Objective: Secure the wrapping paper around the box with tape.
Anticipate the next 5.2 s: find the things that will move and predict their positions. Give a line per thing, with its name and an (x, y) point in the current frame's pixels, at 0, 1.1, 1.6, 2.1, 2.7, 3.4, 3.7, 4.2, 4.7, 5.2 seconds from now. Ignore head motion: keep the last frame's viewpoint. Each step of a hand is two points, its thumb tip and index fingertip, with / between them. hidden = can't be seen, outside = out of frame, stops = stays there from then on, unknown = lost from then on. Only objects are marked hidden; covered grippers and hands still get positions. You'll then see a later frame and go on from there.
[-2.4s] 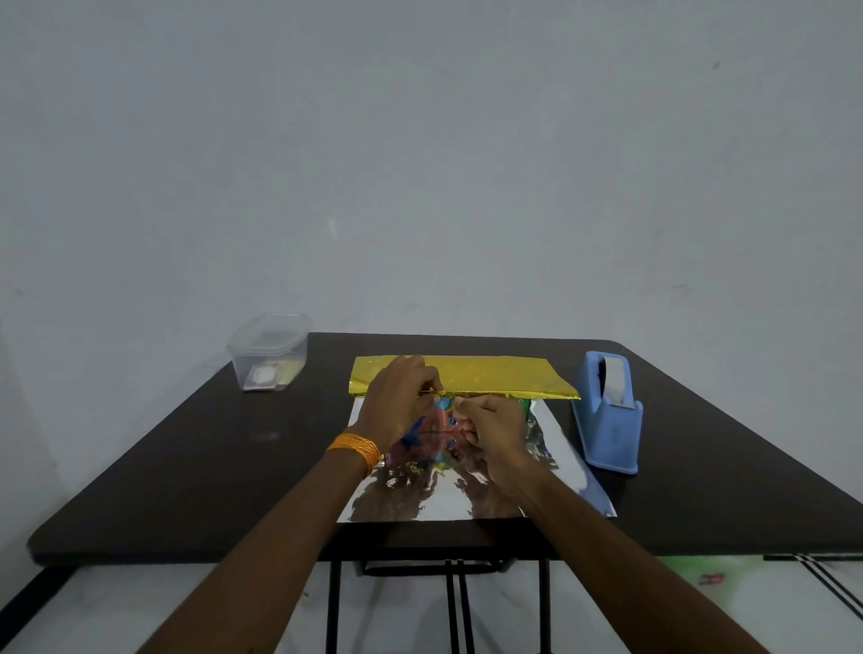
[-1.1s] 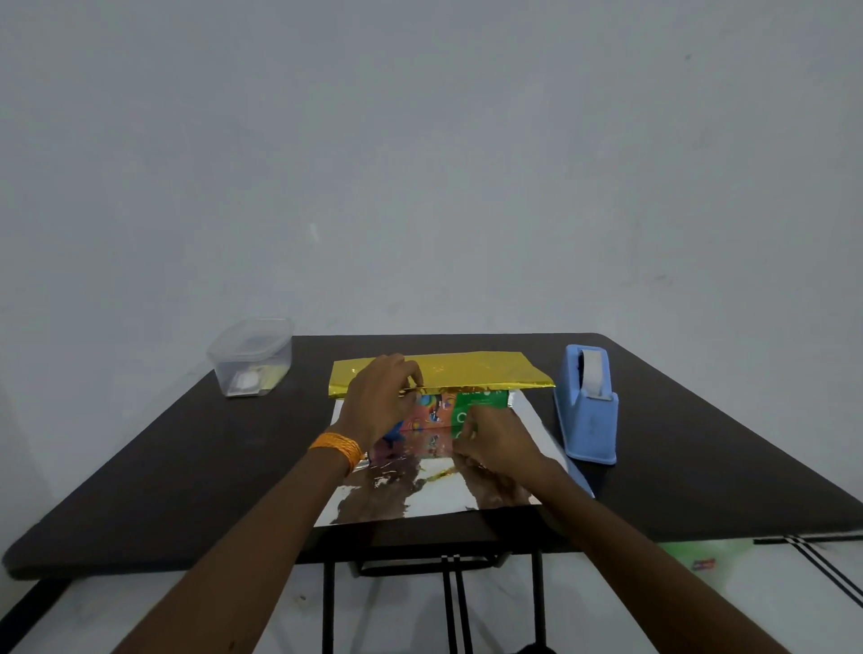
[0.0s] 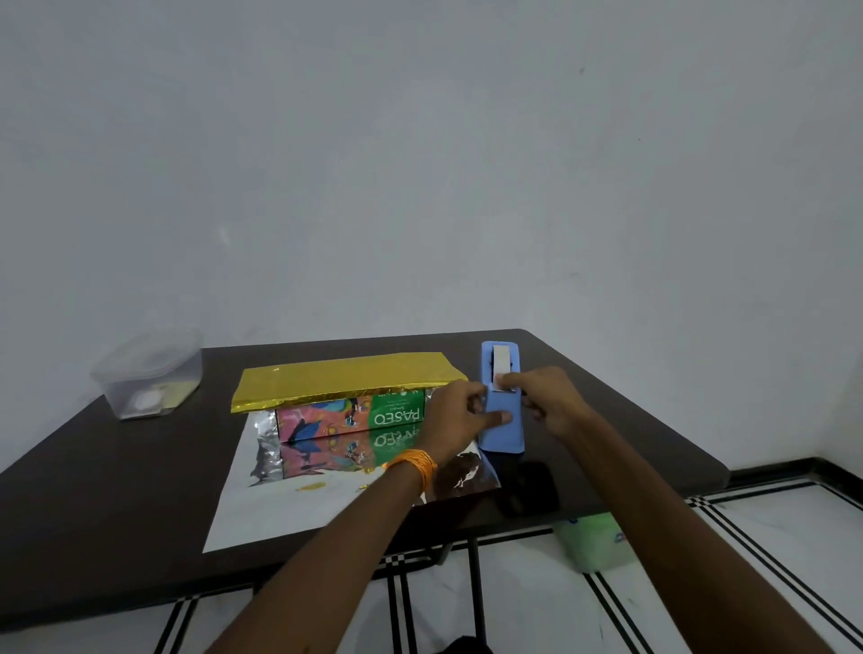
gold foil wrapping paper: (351, 379) (351, 379) (351, 379) (379, 373) (380, 372) (375, 371) (371, 371) stops
piece of clear tape: hidden (515, 404) (536, 418) (403, 344) (390, 346) (416, 369) (402, 402) hidden hidden hidden
left hand: (512, 414)/(485, 417) (520, 422)/(491, 411) (502, 436)/(489, 390) (362, 376)/(370, 372) (384, 391)/(380, 384) stops
right hand: (505, 386)/(505, 386) (519, 408)/(529, 430) (535, 422)/(558, 446) (413, 392)/(409, 350) (405, 393)/(390, 347) (414, 367)/(423, 376) (405, 400)/(409, 406) (405, 400)/(416, 406) (400, 393)/(428, 402) (418, 393)/(447, 394)

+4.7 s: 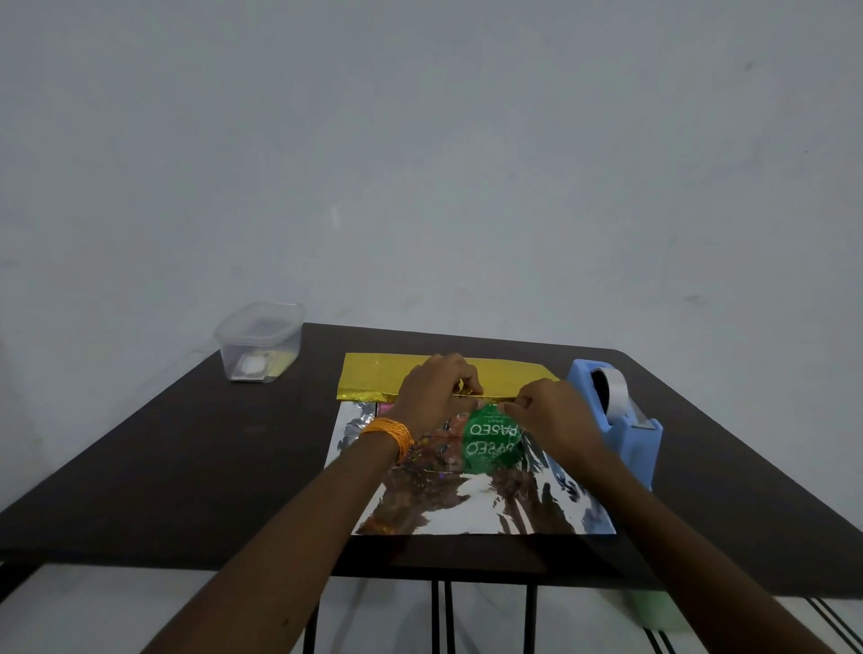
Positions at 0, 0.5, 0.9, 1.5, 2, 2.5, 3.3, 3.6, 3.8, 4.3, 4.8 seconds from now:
gold foil wrapping paper: (485, 379) (489, 378) (491, 379) (466, 384) (496, 391) (496, 391) (496, 391) (411, 379) (473, 379) (469, 379) (437, 372)
piece of clear tape: hidden hidden hidden hidden hidden (651, 430) (547, 365) (414, 348) (397, 349) (401, 356) hidden
left hand: (483, 400)/(477, 391) (485, 401)/(477, 393) (483, 401)/(475, 393) (549, 398)/(531, 382) (639, 449)/(606, 441) (641, 448)/(605, 449) (462, 381)/(469, 375) (383, 388)/(383, 383) stops
right hand: (501, 403)/(533, 419) (520, 407)/(553, 414) (544, 407)/(563, 411) (648, 401)/(669, 426) (631, 399)/(634, 411) (653, 434)/(662, 457) (544, 417)/(544, 383) (422, 400)/(419, 352) (407, 397)/(401, 351) (409, 396)/(402, 355) (409, 402)/(412, 413)

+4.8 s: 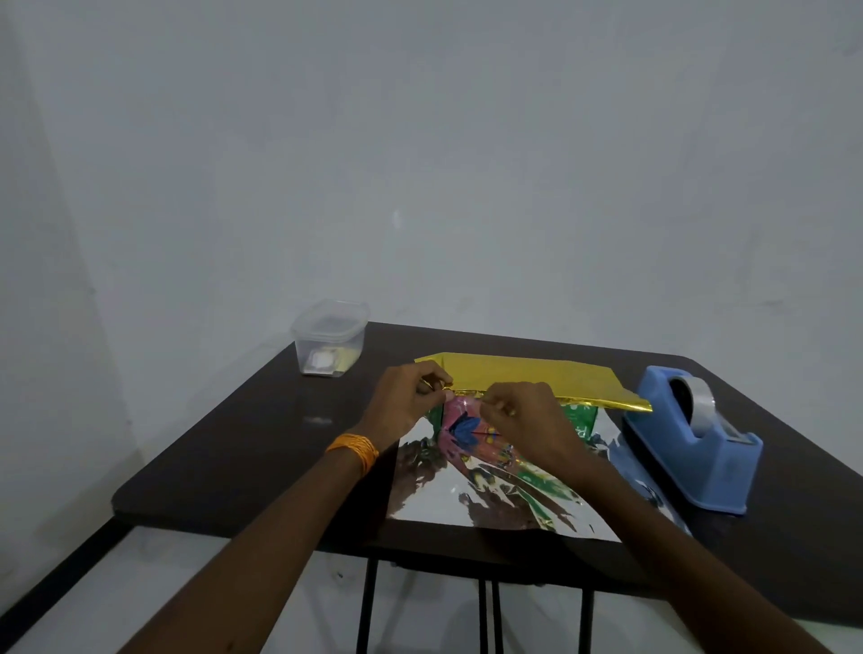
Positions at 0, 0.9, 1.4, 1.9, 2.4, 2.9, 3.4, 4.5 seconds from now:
gold foil wrapping paper: (526, 373) (532, 376) (492, 373) (556, 378) (500, 375) (524, 374) (497, 408) (477, 421)
colorful Paseo tissue box: (479, 426) (479, 426) (479, 426) (479, 426) (538, 417) (559, 396) (568, 449) hidden
left hand: (451, 393)/(448, 384) (444, 393)/(446, 386) (446, 394)/(445, 385) (450, 397)/(447, 388) (453, 406)/(449, 374) (513, 357)/(491, 340) (469, 358)/(445, 396) (432, 331)/(438, 338)
right hand: (478, 403)/(481, 413) (467, 390)/(483, 405) (479, 393)/(515, 399) (475, 397)/(473, 385) (535, 388)/(536, 380) (531, 401)/(541, 396) (499, 373)/(510, 382) (517, 356)/(514, 353)

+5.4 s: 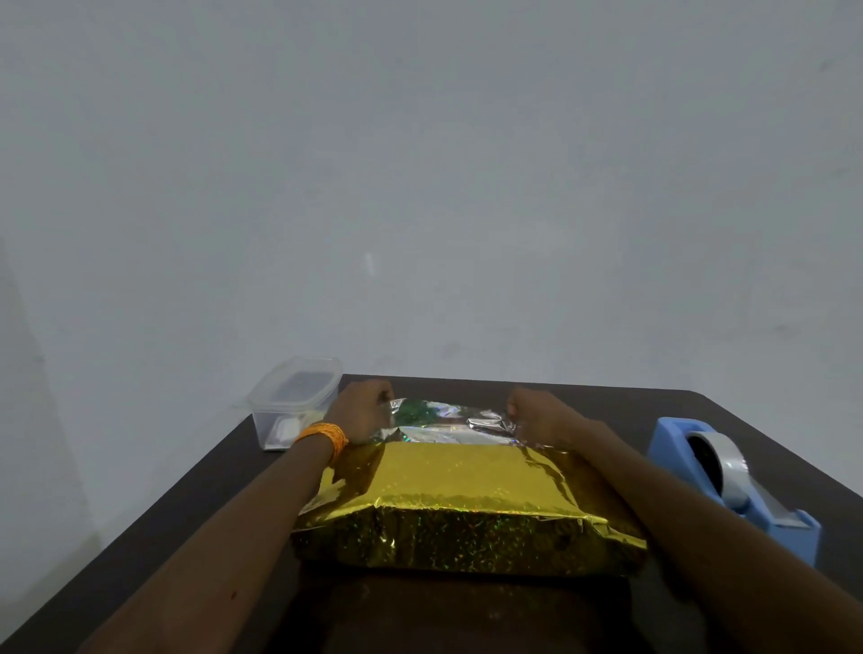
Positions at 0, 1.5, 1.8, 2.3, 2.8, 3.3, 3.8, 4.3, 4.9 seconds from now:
gold foil wrapping paper: (465, 492) (479, 522) (486, 515) (486, 523) (502, 544) stops
blue tape dispenser: (731, 488) (731, 488) (731, 488) (731, 488) (731, 488) (739, 518) (754, 528) (764, 531) (810, 564)
piece of clear tape: hidden hidden hidden hidden hidden hidden hidden (796, 536) (811, 504)
left hand: (390, 424)/(389, 409) (460, 533)/(454, 463) (478, 520)/(466, 453) (441, 514)/(446, 468) (492, 444)/(486, 445) (786, 564)/(721, 526) (782, 563)/(722, 527) (783, 561)/(723, 524) (734, 525)/(725, 489)
right hand: (521, 432)/(515, 416) (488, 525)/(488, 472) (502, 513)/(493, 462) (514, 521)/(509, 470) (588, 467)/(580, 456) (784, 501)/(818, 533) (762, 483)/(760, 494) (797, 545)/(837, 580) (807, 526)/(801, 505)

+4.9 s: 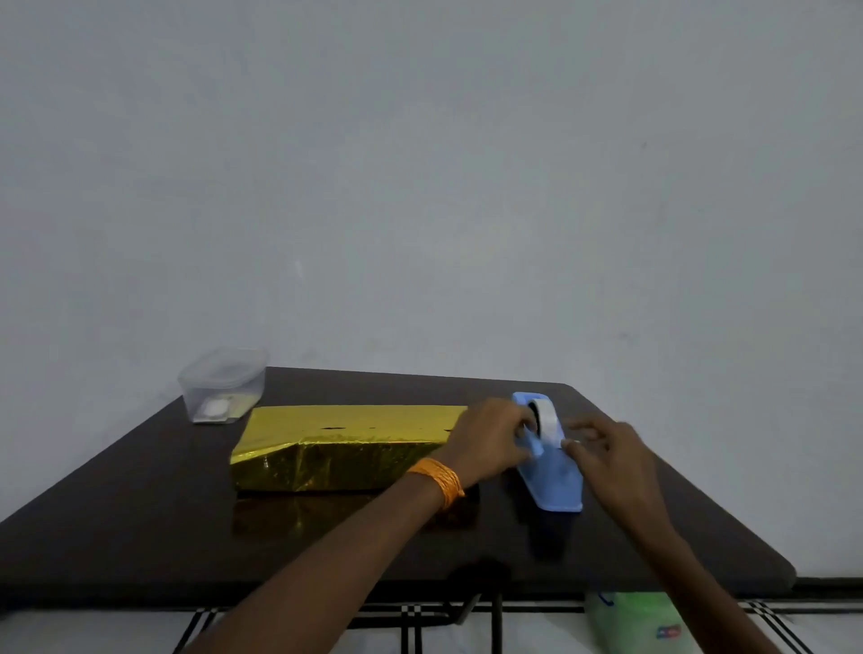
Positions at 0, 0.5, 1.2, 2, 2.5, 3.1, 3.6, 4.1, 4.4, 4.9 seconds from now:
gold foil wrapping paper: (351, 444) (351, 444) (347, 440) (358, 444) (357, 442) (361, 445) (359, 444) (364, 443) (370, 443) (349, 442)
blue tape dispenser: (547, 454) (524, 440) stops
piece of clear tape: (568, 429) (368, 387) (364, 403) (367, 401) (362, 415) (385, 427) hidden hidden hidden hidden
left hand: (529, 447)/(528, 427) (344, 404)/(347, 404) (351, 423)/(346, 423) (348, 414)/(344, 421) (348, 415)/(344, 420) (347, 418)/(344, 421) (347, 421)/(343, 425) (364, 416)/(343, 424) (350, 425)/(346, 423) (432, 406)/(440, 407)
right hand: (564, 442)/(563, 430) (375, 452)/(370, 382) (369, 447)/(369, 394) (370, 400)/(367, 359) (358, 415)/(355, 383) (382, 423)/(391, 394) (369, 423)/(376, 428) (368, 420)/(379, 428) (407, 422)/(413, 431) (551, 410)/(557, 431)

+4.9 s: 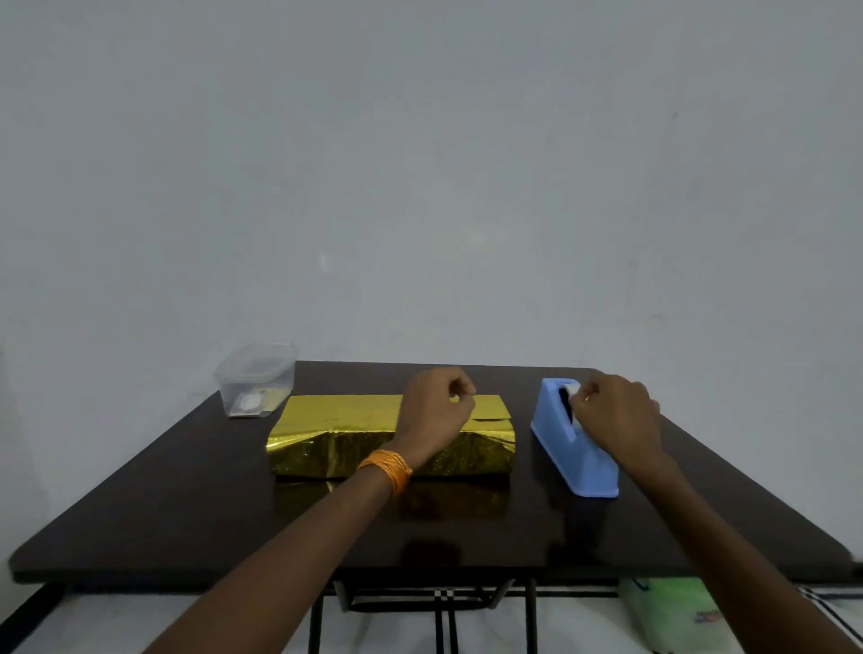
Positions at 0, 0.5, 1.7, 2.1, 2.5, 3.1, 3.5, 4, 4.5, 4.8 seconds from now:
gold foil wrapping paper: (384, 433) (384, 433) (384, 433) (384, 433) (384, 433) (384, 433) (410, 437) stops
piece of clear tape: hidden hidden hidden (604, 432) (607, 454) (501, 370) (448, 386) (467, 377) (449, 402) (447, 411)
left hand: (466, 395)/(474, 395) (601, 455)/(581, 441) (601, 452)/(576, 424) (602, 456)/(579, 426) (601, 455)/(577, 423) (452, 384)/(462, 382) (427, 408)/(423, 409) stops
right hand: (589, 396)/(596, 417) (595, 427)/(606, 436) (594, 396)/(600, 409) (605, 437)/(613, 453) (616, 461)/(630, 477) (500, 419)/(500, 370) (455, 441)/(453, 381) (470, 377)/(468, 378) (446, 402)/(431, 356) (443, 411)/(426, 370)

